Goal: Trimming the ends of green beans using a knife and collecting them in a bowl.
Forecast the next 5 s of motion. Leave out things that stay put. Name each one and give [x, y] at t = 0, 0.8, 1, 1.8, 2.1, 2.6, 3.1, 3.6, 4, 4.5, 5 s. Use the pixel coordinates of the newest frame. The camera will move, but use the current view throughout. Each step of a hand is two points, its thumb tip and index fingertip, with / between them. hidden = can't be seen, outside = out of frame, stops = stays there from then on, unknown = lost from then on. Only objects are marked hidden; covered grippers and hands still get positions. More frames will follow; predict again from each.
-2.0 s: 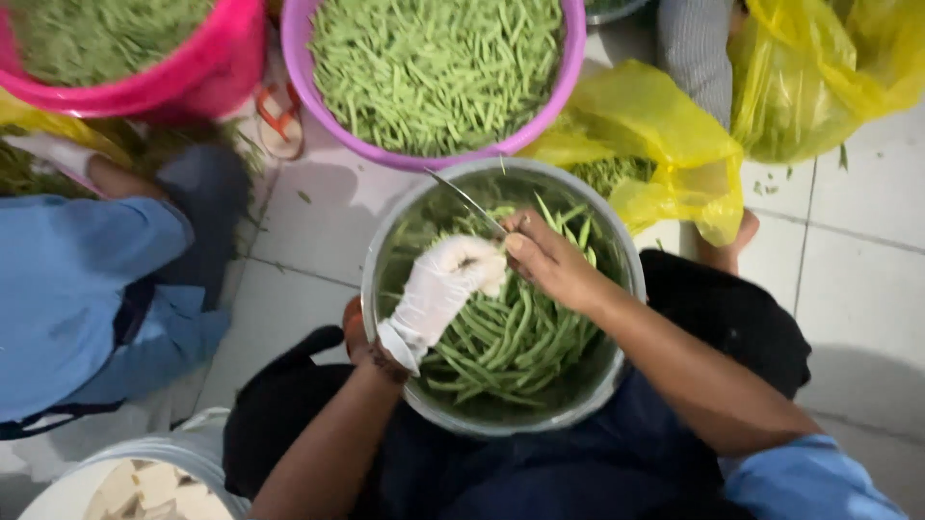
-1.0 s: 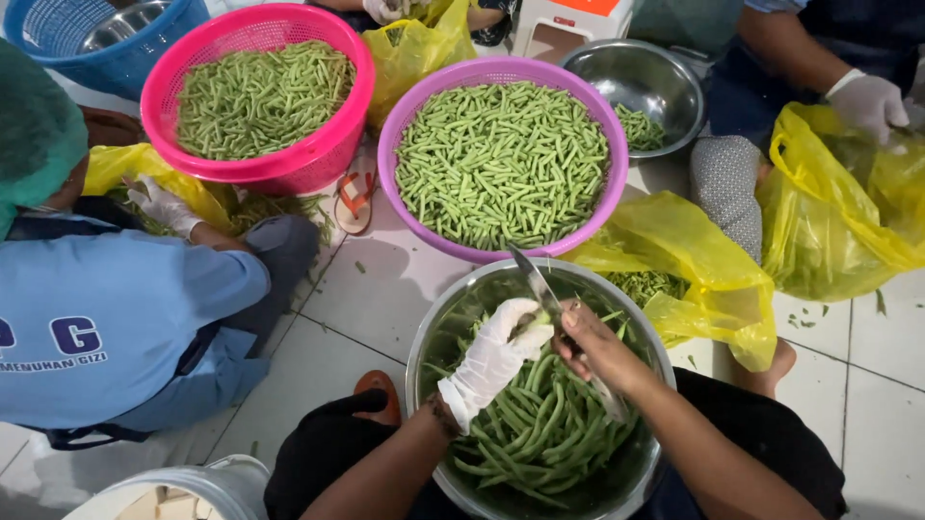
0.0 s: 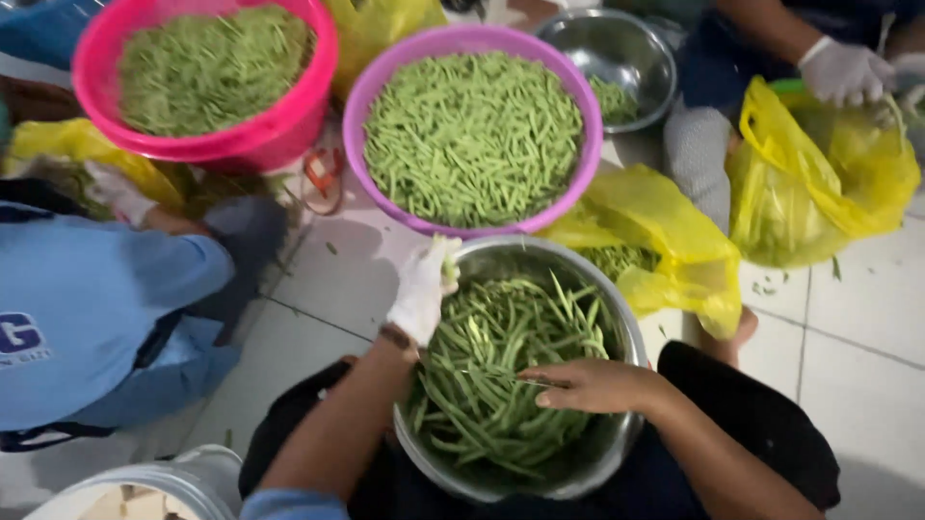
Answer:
kitchen knife with pale handle: [532, 381] [546, 344] [538, 326] [570, 321] [588, 331] [566, 321] [525, 290] [501, 301] [527, 292] [536, 293] [558, 284]
small bunch of green beans: hidden hidden hidden hidden hidden [470, 307] [462, 302] [493, 314] [513, 311] [505, 292] [514, 283]
left hand: [458, 233]/[452, 247] [485, 288]/[478, 262] [479, 316]/[470, 285] [463, 299]/[454, 273] [469, 304]/[469, 283] [486, 325]/[480, 312] [471, 307]/[461, 294] [511, 326]/[502, 309] [529, 325]/[520, 301] [522, 279]/[509, 274] [490, 274]/[488, 235]
right hand: [535, 395]/[523, 370] [552, 352]/[544, 334] [550, 340]/[537, 314] [588, 343]/[575, 322] [596, 346]/[584, 322] [584, 336]/[570, 317] [532, 299]/[521, 274] [521, 320]/[506, 283] [541, 302]/[529, 294] [514, 323]/[527, 303] [544, 303]/[540, 293]

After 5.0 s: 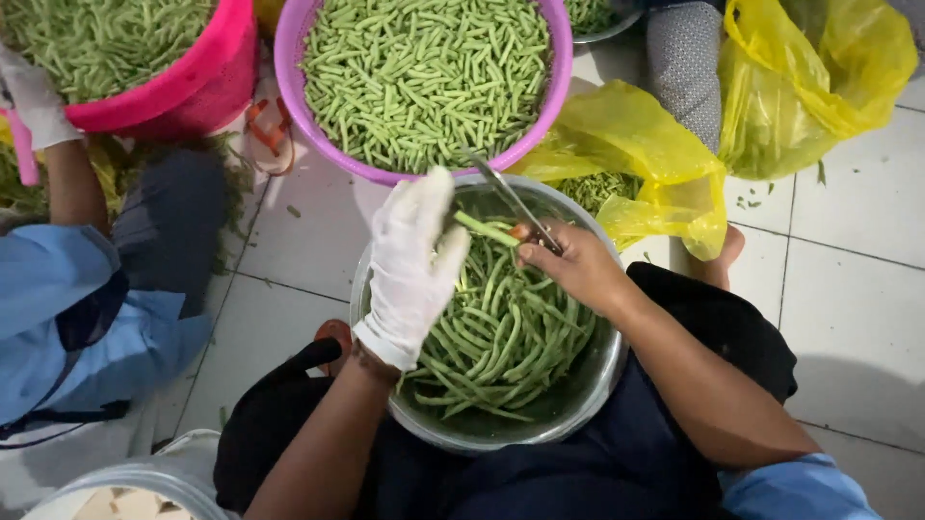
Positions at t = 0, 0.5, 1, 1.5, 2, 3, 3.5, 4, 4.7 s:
kitchen knife with pale handle: [535, 225] [516, 223] [512, 227] [534, 214] [521, 240] [497, 242] [577, 123] [568, 222] [551, 218]
small bunch of green beans: [487, 230] [484, 239] [496, 236] [503, 238] [438, 236] [497, 274] hidden hidden hidden
left hand: [458, 224]/[450, 179] [488, 251]/[480, 237] [496, 257]/[495, 243] [507, 255]/[497, 237] [457, 233]/[459, 218] [507, 280]/[499, 271] [425, 158]/[404, 109] [452, 247]/[452, 233] [442, 260]/[441, 243]
right hand: [521, 248]/[516, 237] [534, 248]/[522, 206] [527, 250]/[520, 193] [533, 227]/[528, 211] [536, 248]/[510, 222] [500, 249]/[506, 248] [572, 92]/[532, 105] [572, 217]/[554, 245] [552, 224]/[535, 206]

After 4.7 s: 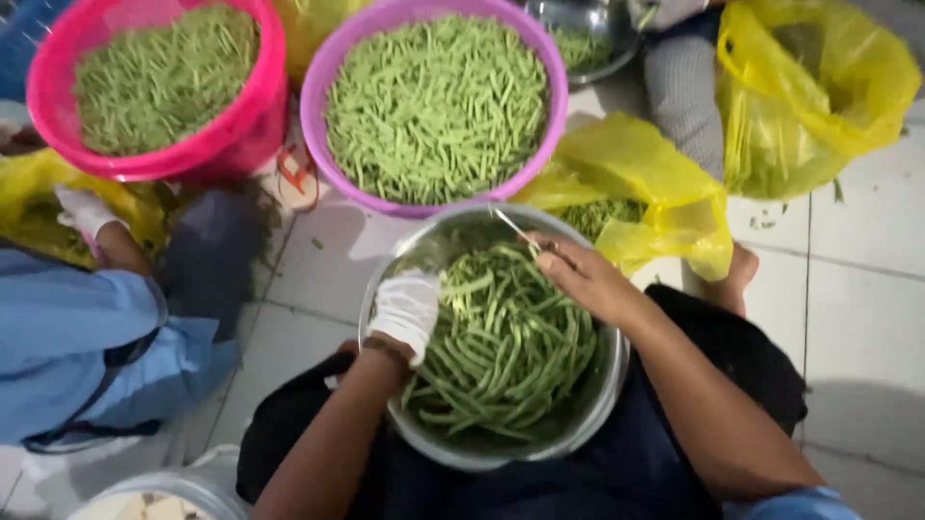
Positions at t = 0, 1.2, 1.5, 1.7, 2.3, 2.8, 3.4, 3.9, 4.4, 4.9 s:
kitchen knife with pale handle: [539, 248] [534, 258] [530, 257] [523, 257] [496, 279] [518, 262] [521, 271] [526, 263] [482, 297] [473, 283]
small bunch of green beans: hidden [481, 268] [467, 277] [467, 280] [486, 295] [488, 282] [487, 284] [486, 283] [482, 313] [475, 302]
left hand: [447, 289]/[447, 274] [497, 278]/[490, 258] [474, 294]/[475, 247] [474, 293]/[473, 255] [492, 310]/[491, 284] [493, 294]/[487, 268] [499, 294]/[490, 257] [491, 308]/[488, 289] [482, 300]/[485, 286] [500, 310]/[491, 292]
right hand: [538, 254]/[525, 238] [527, 260]/[519, 281] [534, 269]/[528, 280] [531, 272]/[515, 249] [501, 293]/[503, 264] [529, 264]/[512, 234] [527, 264]/[501, 252] [532, 261]/[507, 236] [496, 304]/[482, 255] [478, 289]/[488, 281]

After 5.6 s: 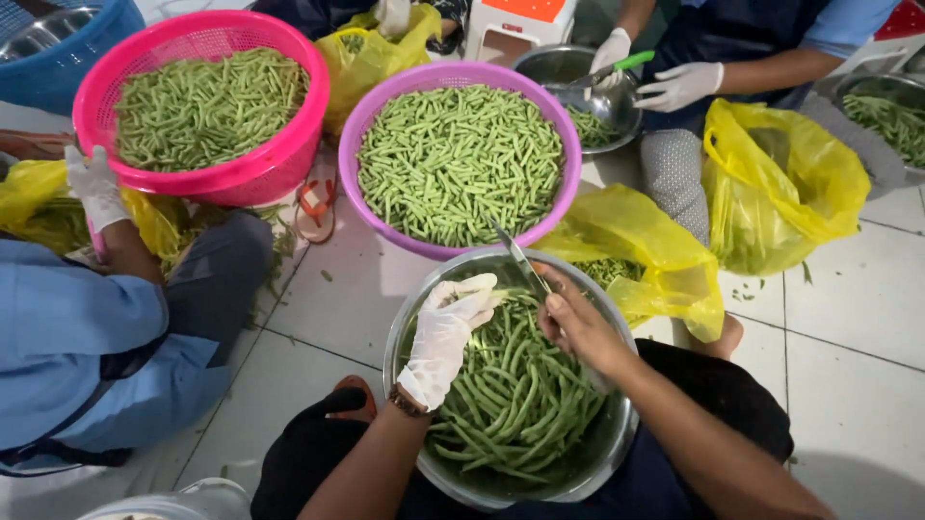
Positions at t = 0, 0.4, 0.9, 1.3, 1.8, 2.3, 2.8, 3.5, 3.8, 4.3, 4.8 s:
kitchen knife with pale handle: [545, 296] [539, 287] [555, 281] [556, 293] [573, 333] [572, 333] [547, 317] [528, 305] [513, 309] [536, 294] [551, 307]
small bunch of green beans: [491, 296] [504, 289] [511, 299] [518, 312] hidden hidden hidden hidden hidden hidden hidden
small bunch of green beans: hidden hidden hidden hidden hidden hidden [456, 322] [503, 325] [501, 319] [479, 290] [517, 319]
left hand: [494, 287]/[486, 281] [504, 290]/[490, 285] [523, 302]/[508, 289] [510, 304]/[496, 298] [492, 163]/[436, 136] [426, 353]/[435, 337] [471, 340]/[463, 308] [510, 333]/[511, 320] [525, 323]/[521, 311] [511, 293]/[495, 281] [544, 314]/[532, 303]
right hand: [555, 290]/[535, 262] [552, 292]/[535, 265] [565, 289]/[533, 289] [566, 294]/[546, 316] [578, 319]/[563, 357] [580, 315]/[565, 374] [559, 310]/[535, 296] [541, 315]/[527, 286] [531, 319]/[523, 302] [555, 305]/[535, 279] [560, 280]/[529, 298]

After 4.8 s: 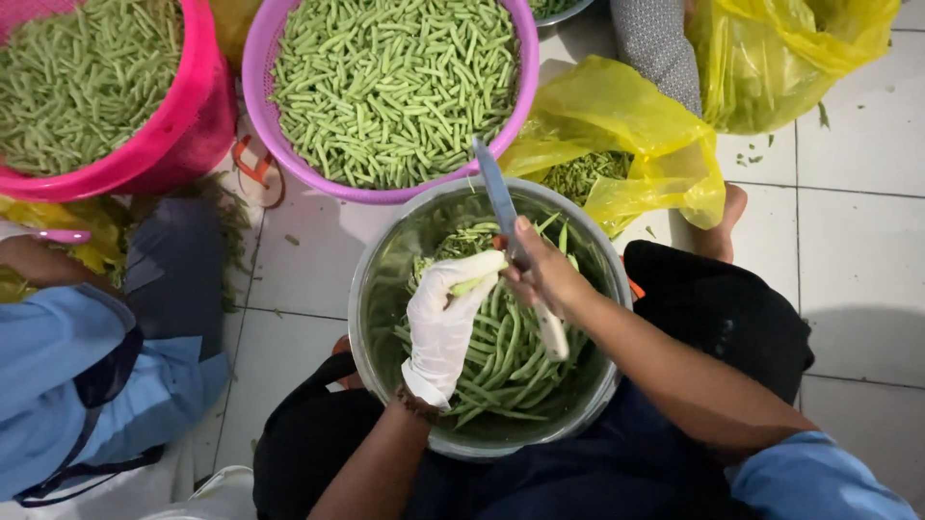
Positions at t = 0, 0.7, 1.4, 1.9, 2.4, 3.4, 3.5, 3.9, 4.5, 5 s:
kitchen knife with pale handle: [517, 248] [541, 261] [541, 263] [556, 260] [547, 263] [542, 255] [534, 259] [509, 264] [527, 254] [539, 252]
small bunch of green beans: [471, 283] [340, 186] hidden hidden hidden hidden hidden hidden hidden hidden
left hand: [501, 270]/[485, 261] [404, 211]/[334, 160] [338, 70]/[301, 52] [454, 147]/[401, 107] [421, 244]/[400, 215] [464, 313]/[448, 290] [464, 310]/[447, 286] [428, 311]/[401, 275] [452, 315]/[430, 281] [501, 309]/[483, 273]
right hand: [521, 217]/[493, 241] [544, 235]/[545, 295] [543, 226]/[518, 265] [559, 214]/[532, 272] [550, 216]/[526, 274] [543, 238]/[510, 228] [533, 242]/[503, 241] [499, 251]/[480, 230] [525, 249]/[506, 231] [539, 244]/[520, 230]

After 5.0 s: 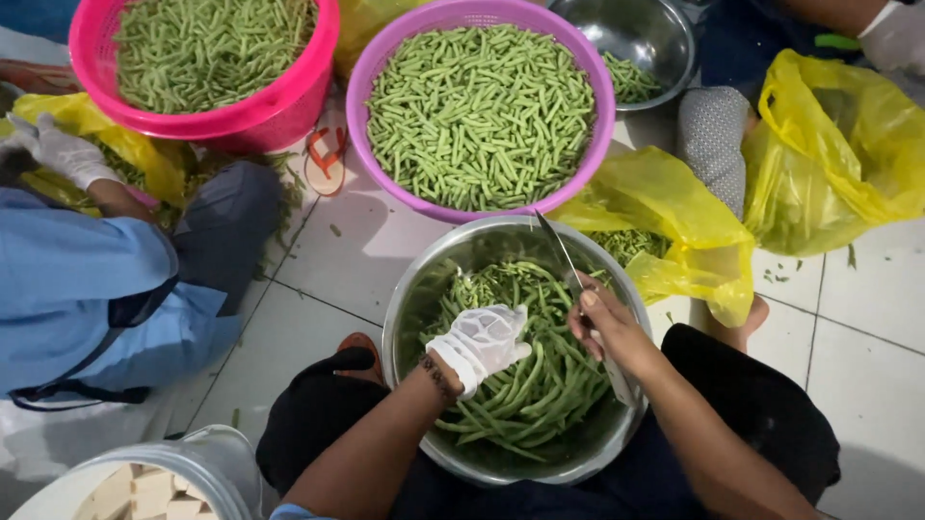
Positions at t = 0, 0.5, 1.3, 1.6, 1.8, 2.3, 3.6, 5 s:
kitchen knife with pale handle: [584, 300] [559, 294] [586, 276] [574, 279] [573, 279] [558, 275] [555, 278] [518, 251]
small bunch of green beans: hidden hidden hidden hidden hidden [495, 272] [491, 298] [520, 295]
left hand: [529, 346]/[519, 308] [539, 342]/[522, 315] [472, 332]/[467, 308] [505, 330]/[498, 303] [519, 320]/[504, 293] [504, 267]/[505, 236] [497, 298]/[498, 273] [527, 302]/[517, 287]
right hand: [588, 293]/[569, 276] [562, 279]/[540, 265] [596, 288]/[581, 270] [594, 299]/[582, 278] [586, 299]/[579, 272] [567, 289]/[553, 260] [563, 281]/[544, 264] [514, 253]/[519, 241]

